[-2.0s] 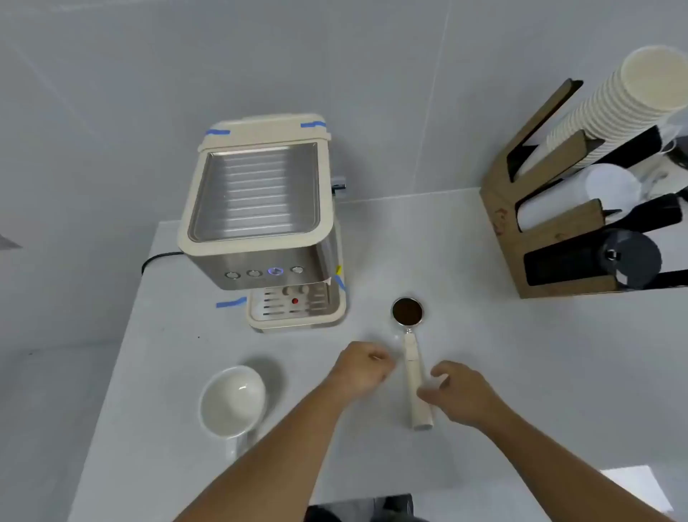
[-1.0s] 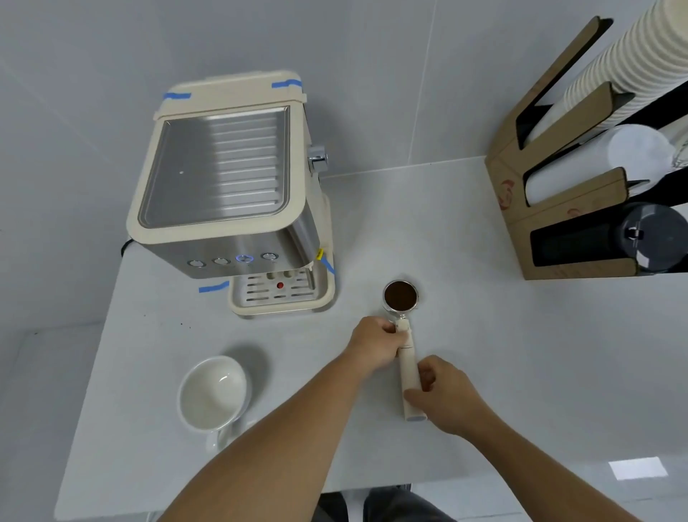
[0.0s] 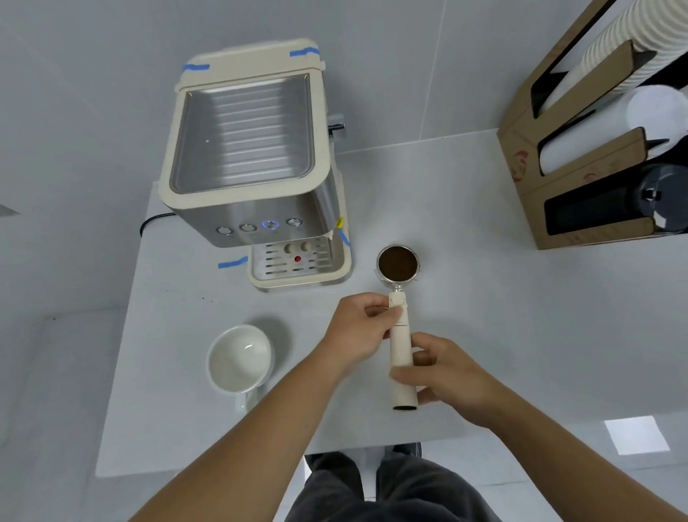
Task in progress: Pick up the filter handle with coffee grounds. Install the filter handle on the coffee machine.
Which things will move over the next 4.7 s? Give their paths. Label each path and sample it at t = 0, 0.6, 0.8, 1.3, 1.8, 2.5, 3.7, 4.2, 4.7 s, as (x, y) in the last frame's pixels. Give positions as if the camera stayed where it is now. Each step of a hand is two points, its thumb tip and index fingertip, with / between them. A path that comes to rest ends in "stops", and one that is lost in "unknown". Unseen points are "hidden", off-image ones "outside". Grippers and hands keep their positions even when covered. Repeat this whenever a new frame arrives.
cream-handled portafilter: (400, 330) (342, 348) (321, 351) (285, 355) (271, 330) (258, 294) (236, 264) (229, 261) (245, 264)
left hand: (400, 307)/(400, 306) (343, 325)/(343, 322) (321, 326)/(322, 323) (259, 321)/(263, 322) (184, 180)/(198, 187) (258, 145)/(275, 111) (264, 151)/(277, 107) stops
right hand: (390, 374)/(385, 348) (332, 391)/(328, 361) (311, 396)/(309, 366) (272, 396)/(272, 372) (253, 364)/(255, 346) (237, 326)/(242, 302) (204, 275)/(226, 255) (195, 270)/(220, 253) (213, 286)/(227, 261)

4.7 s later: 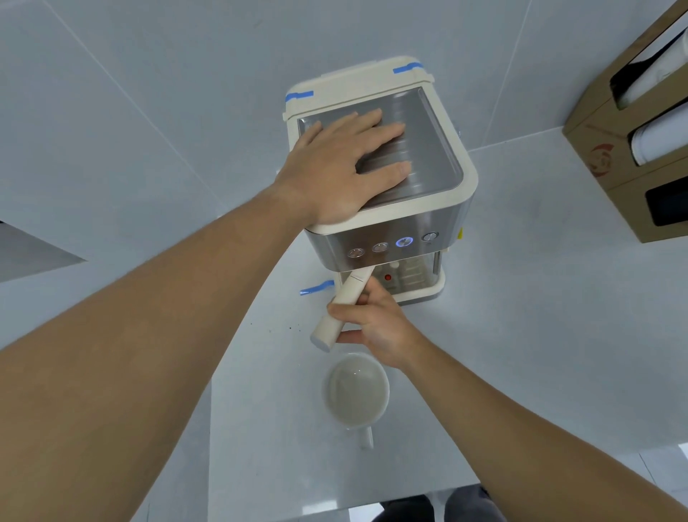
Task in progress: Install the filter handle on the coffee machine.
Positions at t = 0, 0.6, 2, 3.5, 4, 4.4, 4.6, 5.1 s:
cream-handled portafilter: (354, 286) (319, 274) (349, 285) (399, 280) stops
left hand: (403, 162)/(401, 123) (404, 160)/(400, 122) (404, 159)/(401, 123) (417, 162)/(396, 118) (418, 161)/(394, 116) (396, 165)/(379, 170) (338, 207)/(342, 194) (296, 388)/(302, 383)
right hand: (328, 312)/(333, 285) (294, 274)/(315, 256) (324, 306)/(331, 276) (387, 322)/(382, 295) (391, 314)/(384, 304) (424, 323)/(400, 301) (439, 352)/(415, 325) (403, 394)/(398, 378)

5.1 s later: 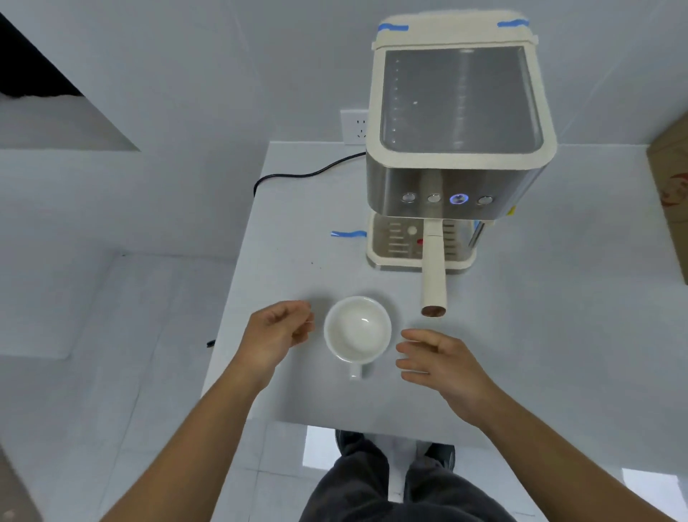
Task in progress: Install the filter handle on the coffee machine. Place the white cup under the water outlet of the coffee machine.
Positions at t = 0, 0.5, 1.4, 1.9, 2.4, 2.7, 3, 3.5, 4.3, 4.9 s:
white ceramic cup: (358, 330) (355, 331) (368, 306) (386, 267) (406, 247) (413, 239) (416, 236) (419, 232) stops
left hand: (307, 313)/(313, 311) (319, 342)/(326, 333) (339, 314)/(343, 303) (357, 273)/(361, 264) (377, 254)/(384, 244) (384, 246)/(392, 238) (387, 239)/(397, 233) (392, 228)/(389, 233) (398, 241)/(401, 222) (401, 242)/(404, 225)
right hand: (402, 347)/(399, 334) (379, 341)/(381, 326) (398, 321)/(387, 306) (409, 291)/(407, 275) (438, 266)/(430, 252) (442, 261)/(437, 251) (440, 262)/(436, 247) (443, 261)/(443, 244) stops

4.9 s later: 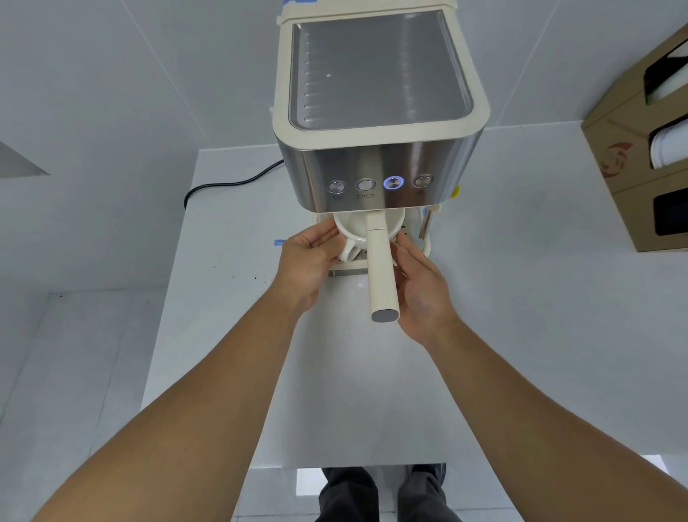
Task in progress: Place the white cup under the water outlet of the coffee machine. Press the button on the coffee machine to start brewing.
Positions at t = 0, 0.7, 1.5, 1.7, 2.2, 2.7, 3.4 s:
left hand: (348, 240)/(349, 220) (310, 251)/(314, 240) (303, 130)/(313, 92) (324, 136)/(331, 106) (324, 139)/(325, 86) (327, 139)/(326, 87) (326, 132)/(302, 143)
right hand: (395, 252)/(390, 232) (431, 261)/(420, 253) (425, 140)/(403, 92) (412, 155)/(391, 100) (393, 184)/(382, 115) (392, 182)/(382, 117) (430, 129)/(418, 139)

